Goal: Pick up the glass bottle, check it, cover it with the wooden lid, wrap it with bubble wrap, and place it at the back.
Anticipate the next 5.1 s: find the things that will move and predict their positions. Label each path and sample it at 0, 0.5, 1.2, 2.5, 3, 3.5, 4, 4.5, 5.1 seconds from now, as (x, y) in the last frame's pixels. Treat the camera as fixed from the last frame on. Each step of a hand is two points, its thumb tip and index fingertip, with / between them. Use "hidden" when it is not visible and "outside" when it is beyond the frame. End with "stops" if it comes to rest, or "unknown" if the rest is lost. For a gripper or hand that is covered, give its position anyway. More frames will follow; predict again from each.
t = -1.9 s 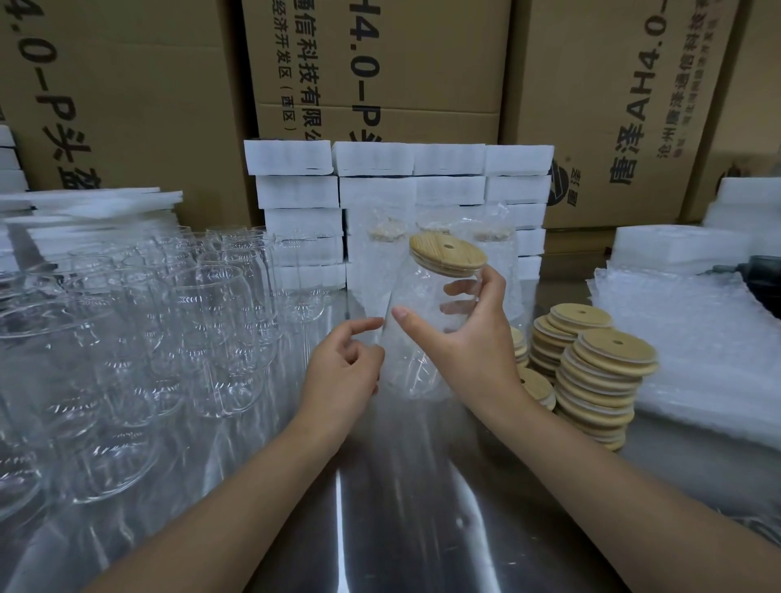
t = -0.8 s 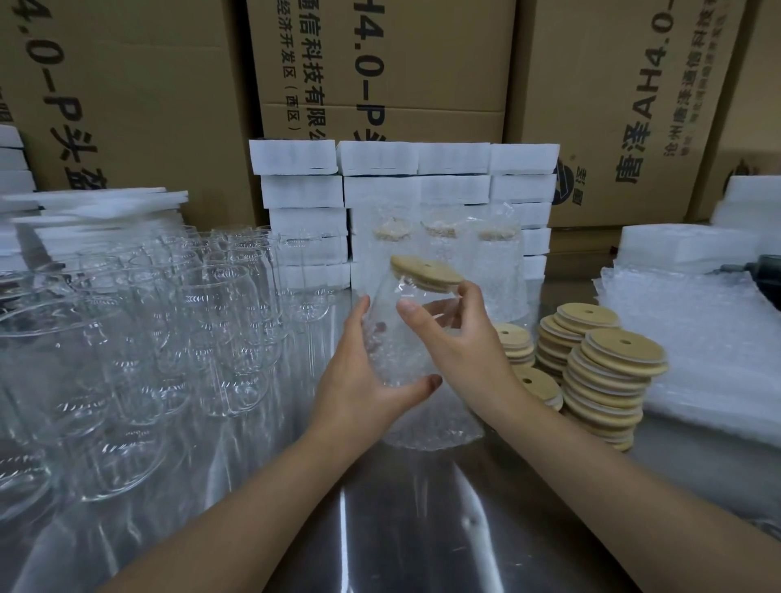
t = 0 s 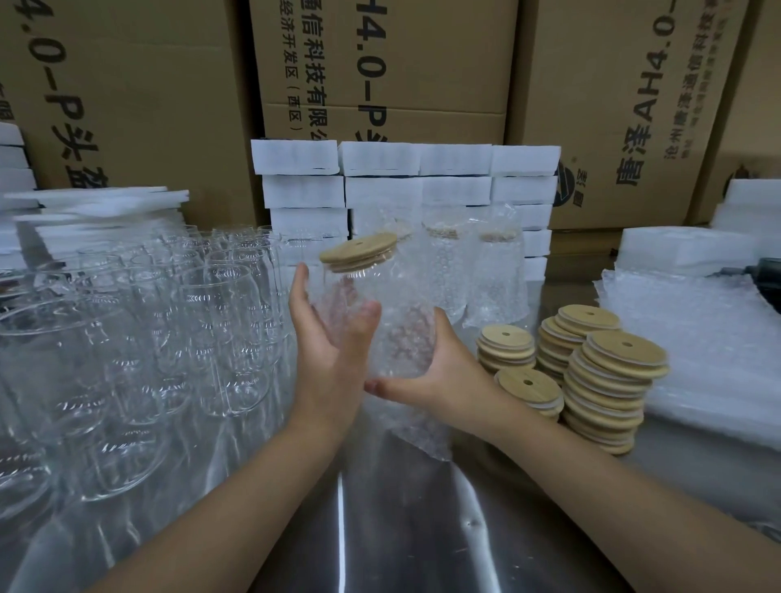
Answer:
glass jar with wooden lid: (378, 315) (432, 282) (433, 316) (474, 275) (484, 284) stops
bubble wrap bag: (400, 361) (425, 314) (436, 296) (471, 273) (484, 279) stops
clear glass jar: (225, 342) (225, 342) (225, 342) (225, 342) (225, 342) (225, 342) (225, 342) (339, 312) (379, 320)
left hand: (375, 303)/(305, 253) (442, 408)/(406, 314) (454, 400)/(406, 307) (425, 396)/(377, 307) (426, 405)/(397, 315) (426, 408)/(403, 324) (416, 397)/(402, 371) (414, 385)/(409, 361) (401, 369)/(342, 311)
right hand: (361, 385)/(399, 310) (398, 328)/(440, 277) (404, 310)/(464, 265) (446, 251)/(498, 211) (466, 254)/(500, 235) (447, 258)/(476, 219) (220, 322)/(227, 271) (315, 322)/(366, 315) (349, 338)/(404, 265)

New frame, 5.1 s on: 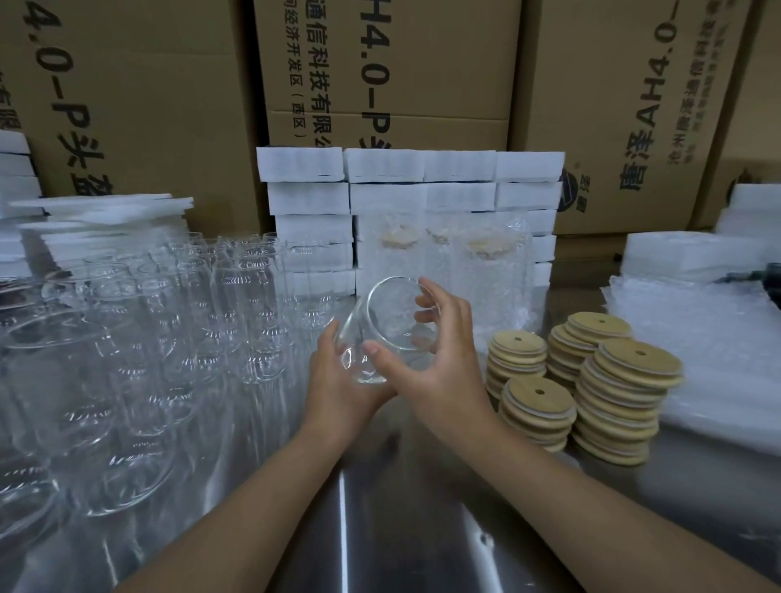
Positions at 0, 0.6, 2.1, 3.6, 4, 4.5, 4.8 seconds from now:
clear glass jar: (388, 328) (385, 333) (385, 333) (365, 334) (378, 341) (394, 341) (399, 344)
left hand: (411, 378)/(350, 319) (402, 374)/(347, 332) (419, 376)/(358, 315) (344, 309)/(412, 350) (341, 309)/(413, 337) (366, 312)/(428, 341) (371, 314)/(426, 364)
right hand: (361, 349)/(414, 274) (358, 356)/(401, 293) (428, 309)/(407, 290) (385, 330)/(373, 301) (376, 338)/(389, 295) (363, 348)/(404, 291) (378, 333)/(411, 296)

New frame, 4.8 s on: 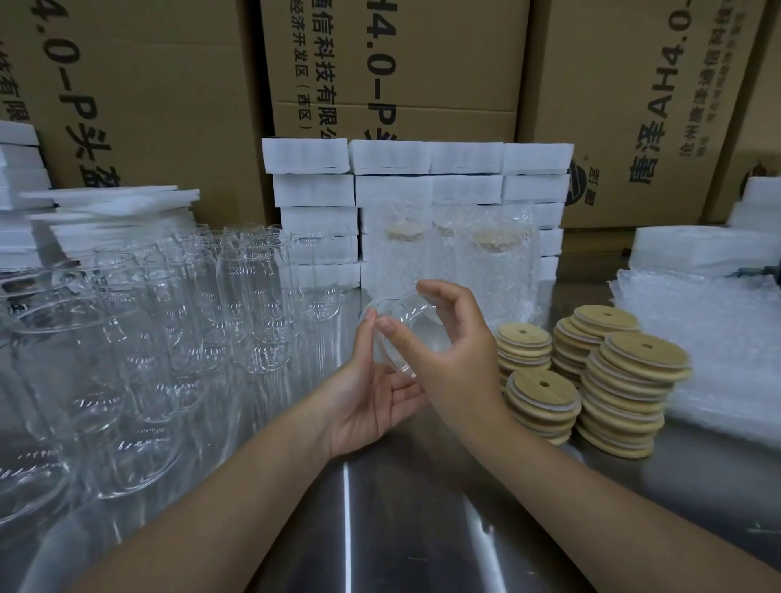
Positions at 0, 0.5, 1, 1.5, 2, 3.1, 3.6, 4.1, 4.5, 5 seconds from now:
left hand: (374, 305)/(429, 356) (376, 307)/(439, 361) (377, 308)/(439, 353) (377, 311)/(437, 356) (379, 312)/(435, 358) (380, 306)/(388, 305) (376, 306)/(409, 310) (418, 331)/(380, 298) (392, 321)/(399, 300) (414, 307)/(371, 287)
right hand: (381, 322)/(415, 286) (389, 311)/(415, 287) (405, 303)/(414, 286) (420, 295)/(415, 289) (441, 293)/(416, 290) (416, 302)/(411, 271) (439, 288)/(436, 266) (434, 295)/(435, 272) (432, 292)/(427, 276) (429, 304)/(437, 273)

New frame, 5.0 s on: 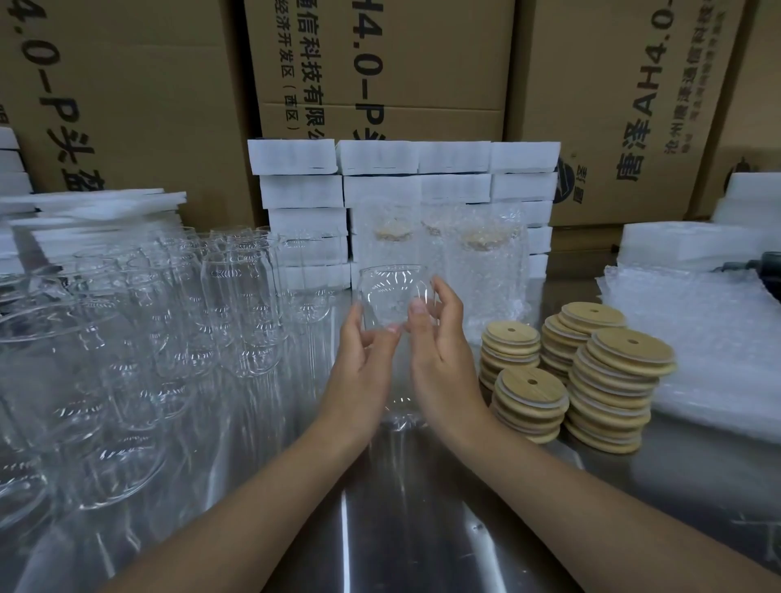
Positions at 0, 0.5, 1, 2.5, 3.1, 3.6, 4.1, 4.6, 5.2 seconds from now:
clear glass jar: (398, 345) (396, 348) (384, 348) (390, 345) (382, 345) (363, 345) (371, 341) (402, 348) (398, 350)
round wooden lid: (511, 333) (511, 333) (511, 333) (511, 333) hidden hidden (467, 267) (426, 256) (412, 277)
left hand: (401, 308)/(358, 288) (399, 311)/(365, 297) (364, 304)/(381, 317) (382, 298)/(362, 301) (349, 306)/(390, 324) (351, 311)/(382, 321) (396, 326)/(345, 286) (437, 360)/(386, 290) (432, 358)/(381, 292)
right hand: (415, 304)/(425, 272) (414, 300)/(419, 272) (391, 305)/(404, 279) (404, 289)/(403, 290) (443, 304)/(457, 288) (471, 339)/(490, 332) (436, 262)/(473, 224) (438, 257)/(441, 261) (419, 278)/(413, 262)

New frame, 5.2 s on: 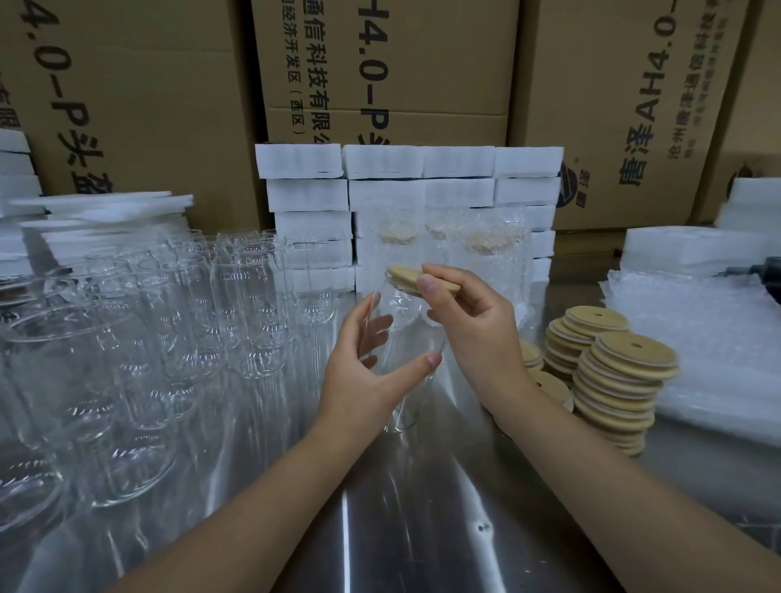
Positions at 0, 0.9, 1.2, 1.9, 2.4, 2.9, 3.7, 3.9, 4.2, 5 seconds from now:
clear glass jar: (405, 352) (400, 353) (398, 352) (382, 343) (316, 310) (314, 306) (325, 314) (325, 315) (325, 316) (348, 325)
round wooden lid: (421, 281) (409, 278) (405, 276) (377, 264) (272, 242) (270, 238) (282, 248) (283, 249) (283, 250) (330, 254)
bubble wrap bag: hidden (779, 326) (779, 326) (689, 325) (450, 313) (412, 361) (422, 353) (425, 351) (427, 359) (411, 377)
left hand: (439, 361)/(389, 295) (436, 352)/(375, 295) (434, 348)/(376, 299) (411, 329)/(352, 285) (341, 285)/(266, 271) (341, 285)/(265, 267) (346, 295)/(279, 276) (345, 294)/(277, 276) (344, 293)/(278, 276) (383, 312)/(306, 273)
right hand: (426, 282)/(420, 266) (603, 250)/(595, 243) (657, 334)/(691, 317) (655, 294)/(690, 287) (433, 295)/(454, 319) (372, 403)/(387, 383) (376, 419)/(390, 405) (382, 403)/(391, 404) (398, 375)/(408, 393) (398, 346)/(388, 352)

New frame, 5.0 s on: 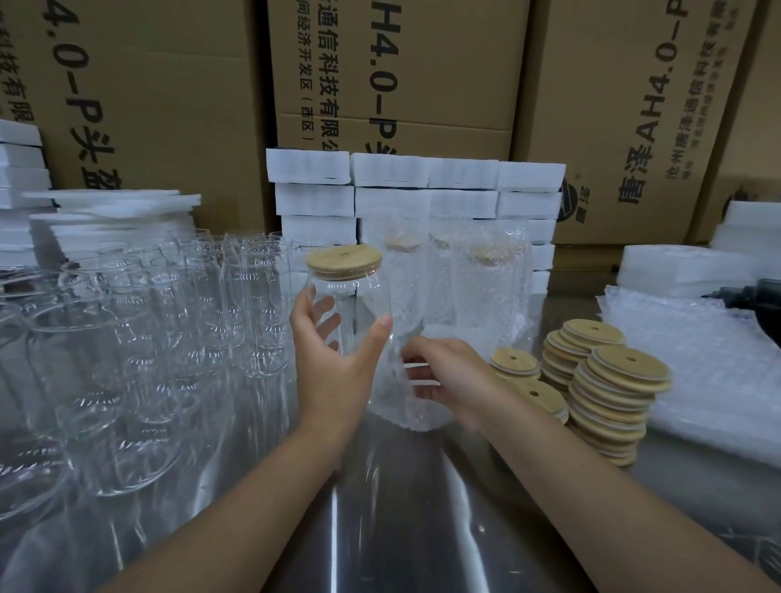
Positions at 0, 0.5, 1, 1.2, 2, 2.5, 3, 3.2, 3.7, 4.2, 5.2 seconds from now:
clear glass jar: (354, 328) (385, 342) (422, 320) (421, 320) (424, 323) (405, 335) (355, 312) (355, 318) (437, 305) (418, 323) (411, 317)
round wooden lid: (343, 259) (388, 276) (463, 269) (460, 267) (453, 264) (418, 274) (325, 260) (327, 257) (456, 244) (428, 262) (427, 275)
bubble wrap bag: (417, 379) (401, 384) (409, 366) (406, 365) (411, 363) (403, 369) (384, 349) (376, 343) (426, 302) (416, 301) (419, 297)
left hand: (390, 317)/(315, 277) (349, 317)/(352, 281) (359, 329)/(378, 337) (360, 341)/(371, 347) (406, 358)/(352, 279) (430, 396)/(395, 331) (398, 333)/(332, 297) (386, 323)/(322, 291) (442, 371)/(374, 299) (448, 378)/(399, 316) (427, 365)/(384, 297)
right hand: (400, 351)/(390, 357) (367, 344)/(403, 297) (396, 314)/(452, 299) (397, 315)/(453, 295) (399, 315)/(459, 285) (387, 320)/(430, 292) (393, 344)/(402, 291) (352, 390)/(379, 304) (404, 316)/(441, 287) (397, 312)/(431, 278) (363, 355)/(465, 248)

